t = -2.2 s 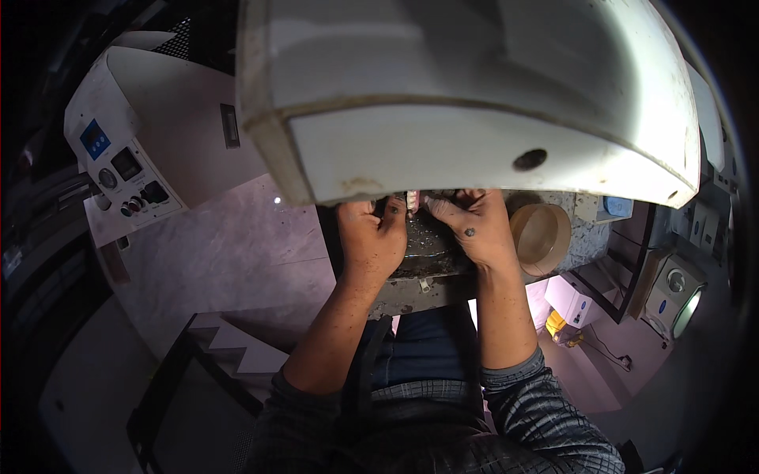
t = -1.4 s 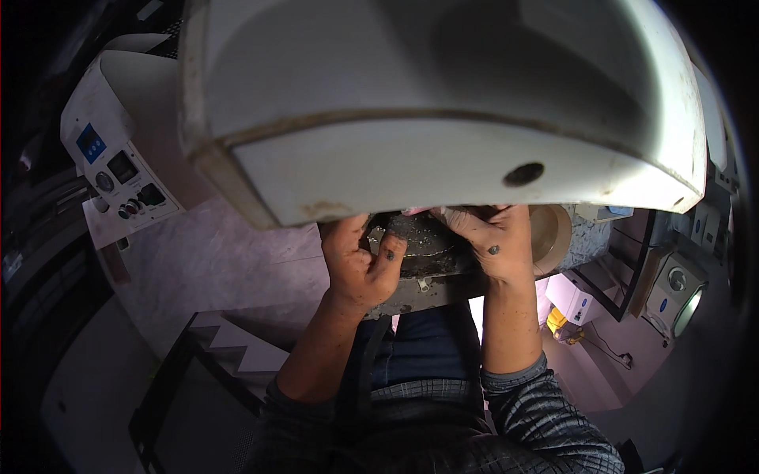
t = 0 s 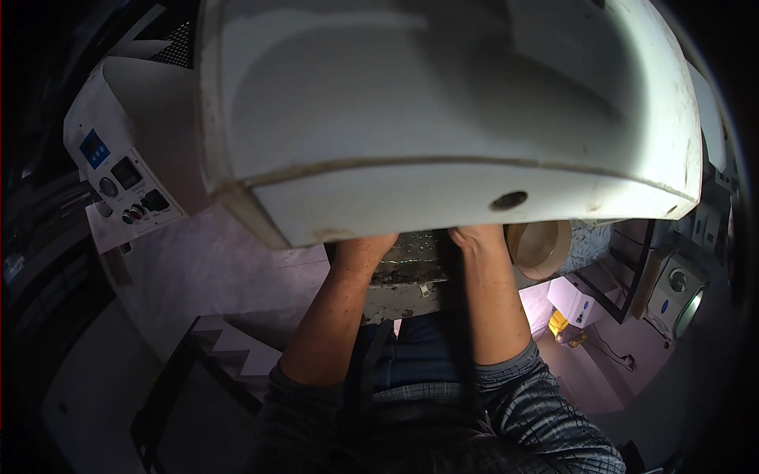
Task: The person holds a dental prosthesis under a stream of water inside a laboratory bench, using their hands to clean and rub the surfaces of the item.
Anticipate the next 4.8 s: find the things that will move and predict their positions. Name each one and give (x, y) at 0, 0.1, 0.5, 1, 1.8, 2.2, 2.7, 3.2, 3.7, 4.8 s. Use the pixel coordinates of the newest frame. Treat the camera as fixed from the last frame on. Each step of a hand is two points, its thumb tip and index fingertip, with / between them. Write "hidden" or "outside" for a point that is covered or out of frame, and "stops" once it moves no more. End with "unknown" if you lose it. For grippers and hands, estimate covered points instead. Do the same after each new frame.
left hand: (383, 188)/(386, 178) (383, 186)/(386, 177) (376, 184)/(383, 174) (383, 170)/(383, 156) (381, 199)/(386, 178) (387, 186)/(392, 169) (388, 192)/(391, 171) (386, 190)/(396, 170) (389, 191)/(397, 167) (393, 214)/(392, 199)
right hand: (443, 175)/(445, 162) (441, 173)/(444, 158) (440, 172)/(442, 156) (447, 164)/(453, 149) (437, 182)/(444, 163) (433, 177)/(441, 156) (431, 177)/(438, 161) (431, 169)/(430, 162) (430, 172)/(426, 162) (425, 206)/(423, 187)

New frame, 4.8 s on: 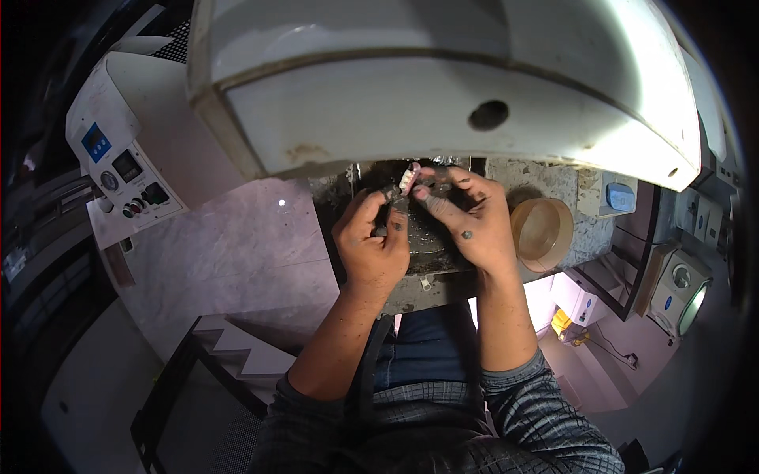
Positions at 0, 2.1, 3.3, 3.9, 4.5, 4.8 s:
left hand: (393, 205)/(392, 190) (392, 213)/(391, 202) (398, 188)/(392, 173) (393, 188)/(394, 180) (396, 182)/(401, 171) (398, 181)/(399, 169)
right hand: (426, 196)/(423, 178) (442, 204)/(447, 184) (447, 179)/(451, 165) (443, 186)/(449, 168) (446, 175)/(443, 158) (448, 175)/(447, 155)

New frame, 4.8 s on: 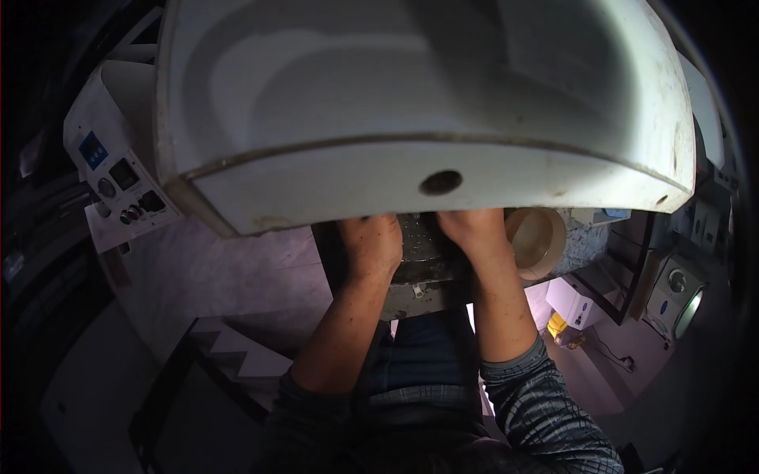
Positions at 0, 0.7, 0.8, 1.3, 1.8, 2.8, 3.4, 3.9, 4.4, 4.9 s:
small pink denture with white teeth: hidden (413, 170) (413, 169) (412, 168) (412, 167) (411, 161) (414, 164) (408, 166) (377, 202) hidden
left hand: (389, 190)/(390, 178) (391, 178)/(397, 166) (387, 170)/(397, 162) (379, 172)/(392, 162) (383, 178)/(390, 164) (400, 184)/(397, 164) (402, 181)/(401, 172) (397, 191)/(396, 179) (375, 225)/(376, 214) (390, 232)/(393, 212)
right hand: (438, 184)/(438, 165) (437, 179)/(436, 168) (433, 171)/(433, 162) (429, 177)/(427, 170) (431, 181)/(429, 174) (445, 165)/(436, 152) (442, 170)/(438, 158) (442, 177)/(437, 166) (424, 245)/(434, 182) (420, 246)/(428, 179)

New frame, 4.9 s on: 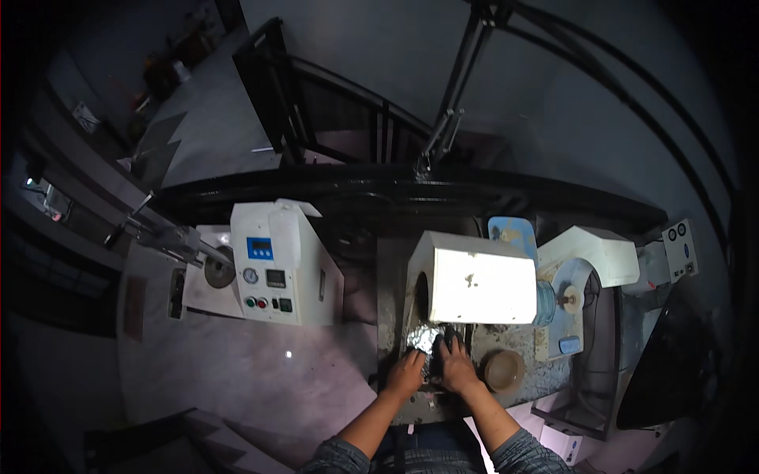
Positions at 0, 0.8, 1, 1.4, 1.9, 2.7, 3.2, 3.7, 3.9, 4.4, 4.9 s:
left hand: (419, 370)/(423, 357) (424, 375)/(426, 364) (425, 373)/(426, 364) (427, 372)/(429, 362) (425, 370)/(426, 357) (421, 354)/(418, 342) (408, 351)/(411, 349) (415, 338)/(420, 328) (417, 336)/(422, 326) (412, 323)/(417, 316) (413, 316)/(415, 305)
right hand: (436, 380)/(446, 340) (447, 361)/(446, 334) (447, 350)/(446, 323) (451, 358)/(447, 321) (442, 360)/(444, 325) (451, 360)/(446, 356) (445, 361)/(442, 362) (456, 349)/(457, 337) (457, 347)/(456, 331) (437, 325)/(440, 326) (433, 331)/(439, 329)

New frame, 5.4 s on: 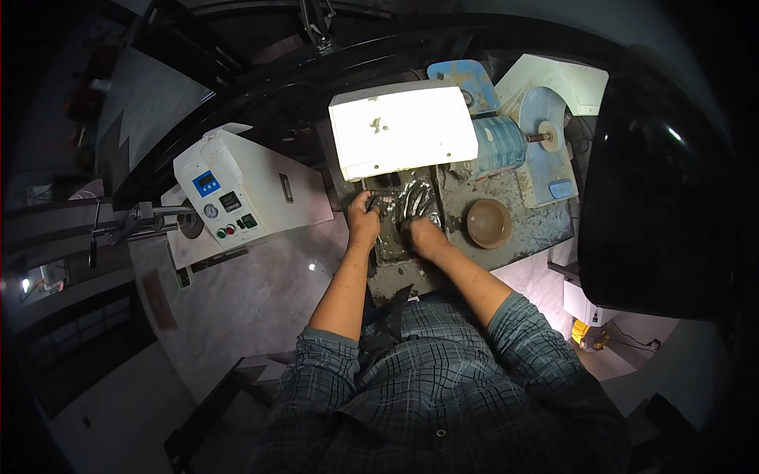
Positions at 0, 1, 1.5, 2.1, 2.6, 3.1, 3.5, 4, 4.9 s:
left hand: (380, 209)/(381, 198) (383, 197)/(385, 177) (383, 198)/(386, 185) (386, 200)/(387, 176) (388, 203)/(390, 186) (392, 204)/(390, 191) (391, 203)/(389, 190) (386, 196)/(387, 177) (384, 195)/(381, 172)
right hand: (411, 231)/(405, 226) (403, 198)/(404, 192) (404, 199)/(404, 195) (405, 200)/(405, 193) (405, 199)/(405, 194) (408, 198)/(407, 192) (409, 195)/(409, 191) (404, 198)/(405, 193) (401, 200)/(402, 193)

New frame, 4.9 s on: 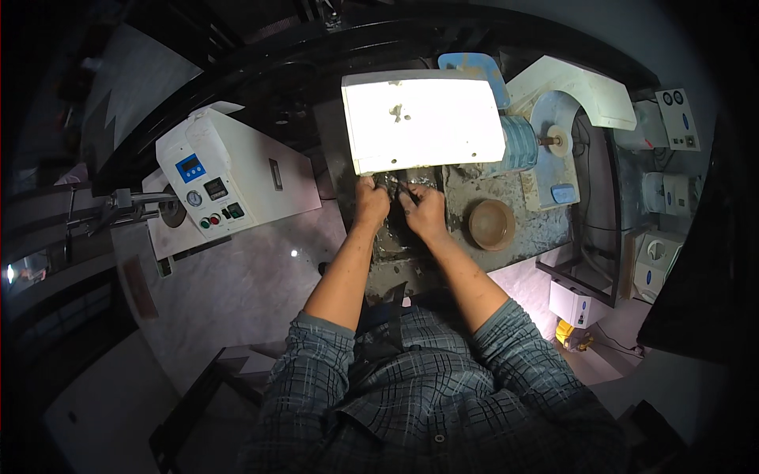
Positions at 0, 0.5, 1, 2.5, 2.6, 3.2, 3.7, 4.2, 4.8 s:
left hand: (382, 187)/(380, 162) (383, 193)/(382, 174) (388, 194)/(389, 192) (392, 200)/(386, 193) (395, 200)/(389, 191) (400, 199)/(396, 190) (393, 207)/(385, 199) (378, 208)/(371, 196) (368, 212)/(366, 203)
right hand: (401, 194)/(403, 186) (406, 194)/(404, 186) (409, 195)/(412, 188) (385, 230)/(386, 197) (389, 230)/(388, 199) (412, 211)/(413, 207) (404, 218)/(405, 210) (396, 208)/(404, 184) (406, 226)/(397, 209)

